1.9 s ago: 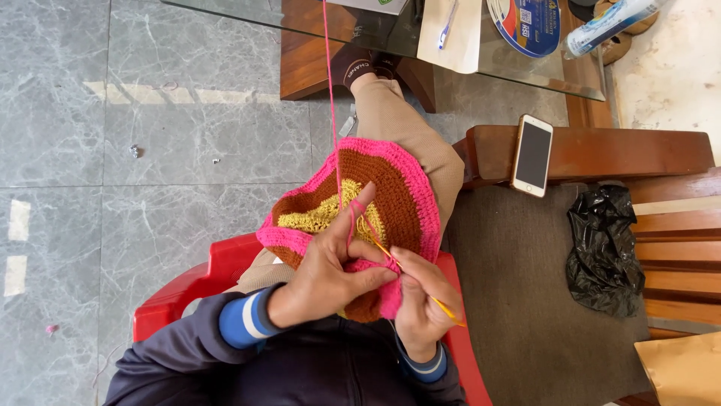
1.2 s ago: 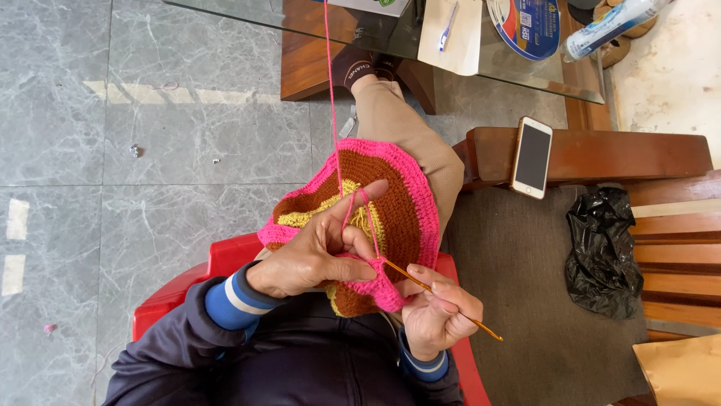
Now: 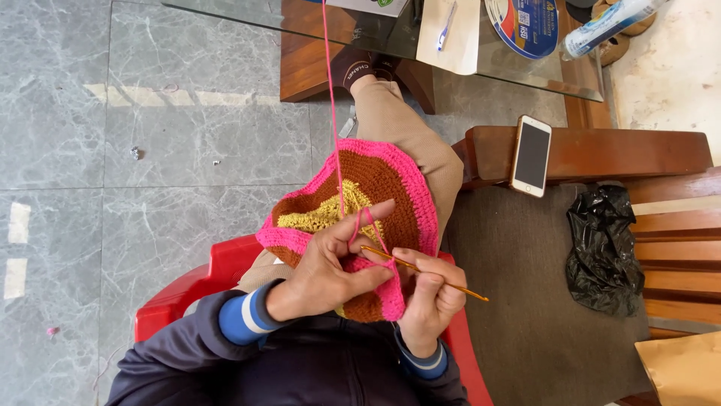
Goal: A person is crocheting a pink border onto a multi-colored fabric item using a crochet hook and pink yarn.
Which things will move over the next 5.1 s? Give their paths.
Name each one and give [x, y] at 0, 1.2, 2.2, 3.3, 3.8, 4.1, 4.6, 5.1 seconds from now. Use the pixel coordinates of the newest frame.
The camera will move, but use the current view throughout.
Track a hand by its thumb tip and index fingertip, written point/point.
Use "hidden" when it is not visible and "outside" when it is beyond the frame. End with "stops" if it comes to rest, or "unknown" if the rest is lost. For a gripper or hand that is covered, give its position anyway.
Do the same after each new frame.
orange crochet hook: [426, 273] [445, 288] [450, 286] [429, 304] [447, 309] [428, 277] [446, 310] [431, 304]
pink yarn strand: [339, 174] [352, 177] [359, 177] [342, 176] [339, 175] [355, 178] [340, 179] [338, 176]
left hand: [392, 271]/[392, 202] [407, 279]/[376, 287] [391, 299]/[382, 186] [386, 265]/[391, 206] [384, 263]/[391, 240] [397, 286]/[408, 248] [369, 267]/[359, 277] [398, 279]/[370, 192]
right hand: [433, 269]/[420, 263] [425, 285]/[415, 268] [440, 278]/[429, 274] [414, 278]/[411, 271] [446, 303]/[446, 299] [420, 267]/[416, 266] [446, 311]/[432, 305] [423, 297]/[425, 290]

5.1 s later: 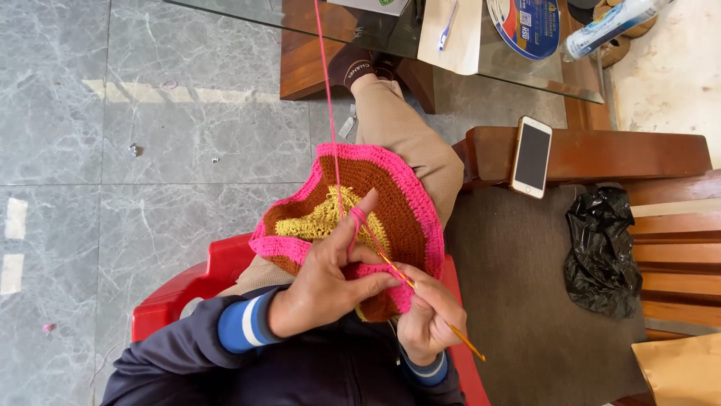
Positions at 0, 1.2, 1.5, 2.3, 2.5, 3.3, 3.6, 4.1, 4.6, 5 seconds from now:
orange crochet hook: [430, 304] [449, 289] [458, 319] [426, 294] [426, 290] [452, 299] [454, 301] [452, 290] [446, 305] [446, 281]
yellow, brown and pink crocheted piece: [355, 227] [355, 231] [357, 245] [352, 232] stops
left hand: [397, 279]/[370, 192] [384, 271]/[390, 273] [375, 270]/[357, 276] [392, 287]/[379, 190] [396, 279]/[370, 188] [377, 268]/[394, 230] [389, 289]/[405, 229] [386, 288]/[405, 235] [379, 292]/[406, 239] [387, 282]/[403, 244]
right hand: [422, 297]/[425, 291] [447, 289]/[438, 284] [466, 317]/[448, 318] [415, 285]/[414, 278] [414, 279]/[411, 267] [449, 297]/[445, 282] [449, 299]/[447, 289] [452, 290]/[446, 278] [441, 302]/[438, 296] [451, 280]/[438, 277]

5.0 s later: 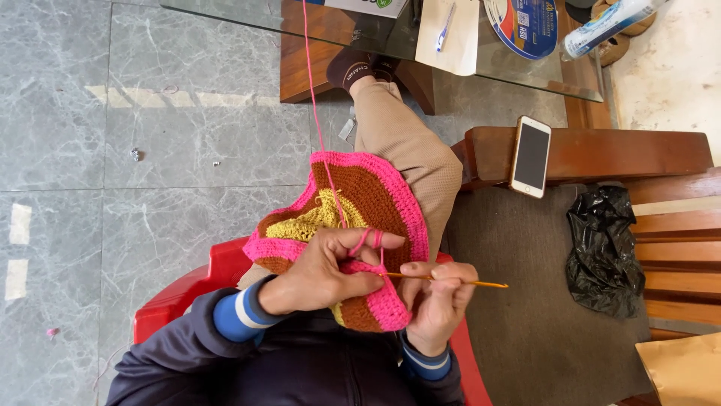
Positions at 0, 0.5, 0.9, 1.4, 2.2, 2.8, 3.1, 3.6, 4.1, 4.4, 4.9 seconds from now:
orange crochet hook: [445, 280] [424, 276] [485, 181] [486, 267] [445, 226] [432, 245] [444, 240] [449, 239] [459, 259] [406, 295] [458, 303]
yellow, brown and pink crocheted piece: [347, 231] [346, 227] [391, 190] [384, 208] [375, 201] [372, 209] [376, 207] [376, 209] [376, 209] [375, 210] [372, 214]
pink yarn strand: [330, 178] [320, 175] [322, 123] [353, 169] [336, 163] [340, 167] [329, 168] [337, 163] [331, 165] [326, 166] [324, 168]
left hand: [386, 281]/[402, 243] [389, 263]/[388, 214] [405, 197]/[410, 105] [416, 284]/[432, 226] [381, 247]/[388, 214] [404, 273]/[416, 229] [388, 268]/[397, 243] [397, 279]/[391, 179] [387, 265]/[396, 199] [394, 265]/[386, 193] [386, 266]/[397, 217]
right hand: [450, 279]/[436, 276] [414, 271]/[408, 259] [435, 169]/[439, 165] [468, 259]/[456, 253] [451, 220]/[432, 219] [427, 241]/[415, 239] [445, 234]/[429, 236] [453, 231]/[441, 233] [448, 257]/[435, 254] [391, 264]/[393, 261] [447, 301]/[443, 289]

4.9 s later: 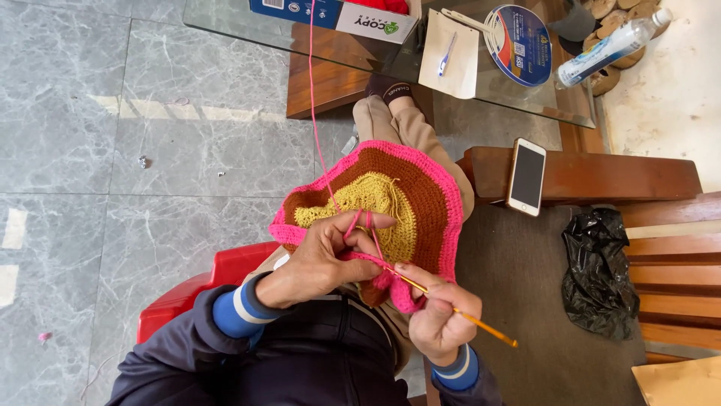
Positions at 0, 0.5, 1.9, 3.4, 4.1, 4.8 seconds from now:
orange crochet hook: [451, 306] [419, 288] [441, 289] [416, 289] [456, 295] [449, 311]
left hand: [382, 268]/[394, 222] [393, 262]/[386, 205] [379, 263]/[390, 224] [391, 279]/[373, 214] [378, 277]/[396, 202] [375, 276]/[396, 216]
right hand: [440, 303]/[436, 293] [402, 269]/[401, 259] [435, 290]/[431, 279] [401, 277]/[399, 265] [452, 294]/[440, 281] [443, 308]/[429, 297]

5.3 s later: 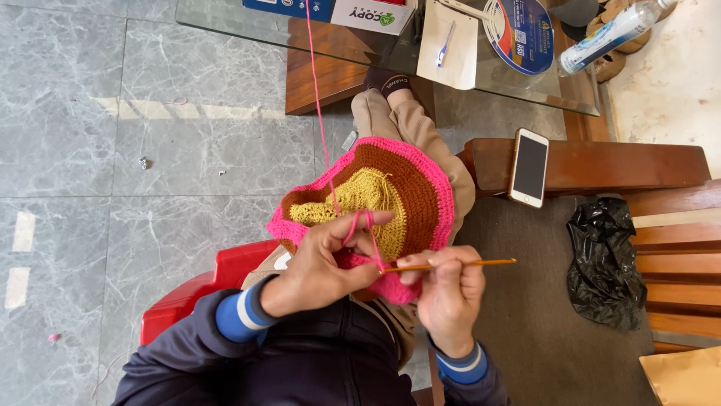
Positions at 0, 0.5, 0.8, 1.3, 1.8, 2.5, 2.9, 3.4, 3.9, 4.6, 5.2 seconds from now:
orange crochet hook: [448, 266] [436, 271] [442, 256] [450, 258] [429, 303] [416, 280] [420, 278] [458, 274] [444, 270] [433, 289] [429, 280]
pink yarn strand: [329, 171] [330, 172] [331, 173] [327, 174] [334, 173] [324, 173] [340, 174] [327, 173] [322, 172] [345, 172] [344, 172]
left hand: [383, 265]/[392, 213] [387, 268]/[380, 262] [385, 272]/[397, 214] [386, 273]/[391, 246] [380, 266]/[392, 229] [388, 265]/[363, 187] [385, 275]/[376, 189] [380, 261]/[390, 207] [380, 259]/[375, 178] [393, 288]/[367, 183] [386, 276]/[382, 190]
right hand: [448, 265]/[435, 264] [410, 263]/[407, 244] [442, 253]/[427, 243] [452, 255]/[436, 258] [414, 295]/[408, 281] [408, 275]/[404, 264] [411, 277]/[403, 267] [462, 273]/[444, 266] [445, 267]/[432, 259] [427, 288]/[418, 276] [421, 278]/[411, 265]

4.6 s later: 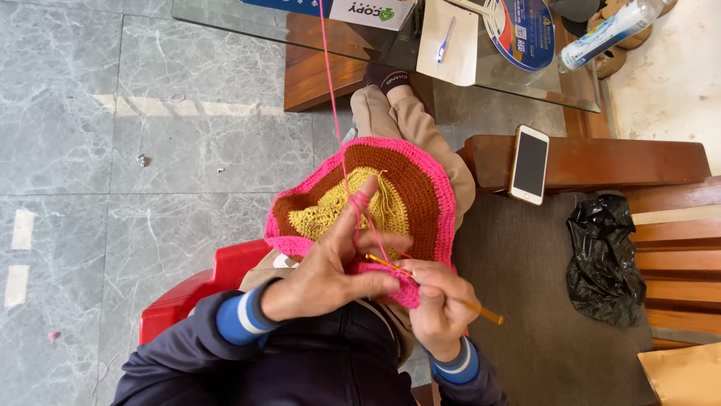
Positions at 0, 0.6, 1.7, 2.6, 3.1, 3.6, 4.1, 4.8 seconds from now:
orange crochet hook: [434, 288] [429, 278] [454, 291] [453, 280] [435, 270] [430, 254] [433, 262] [434, 260]
left hand: [393, 287]/[367, 181] [386, 275]/[382, 188] [366, 263]/[388, 213] [374, 270]/[392, 222] [391, 271]/[389, 202] [383, 269]/[391, 197] [386, 273]/[388, 194] [390, 281]/[393, 203]
right hand: [427, 286]/[418, 274] [421, 277]/[411, 263] [453, 297]/[441, 280] [452, 282]/[440, 274] [431, 269]/[417, 258] [434, 253]/[419, 245] [432, 253]/[425, 246] [428, 251]/[420, 240]

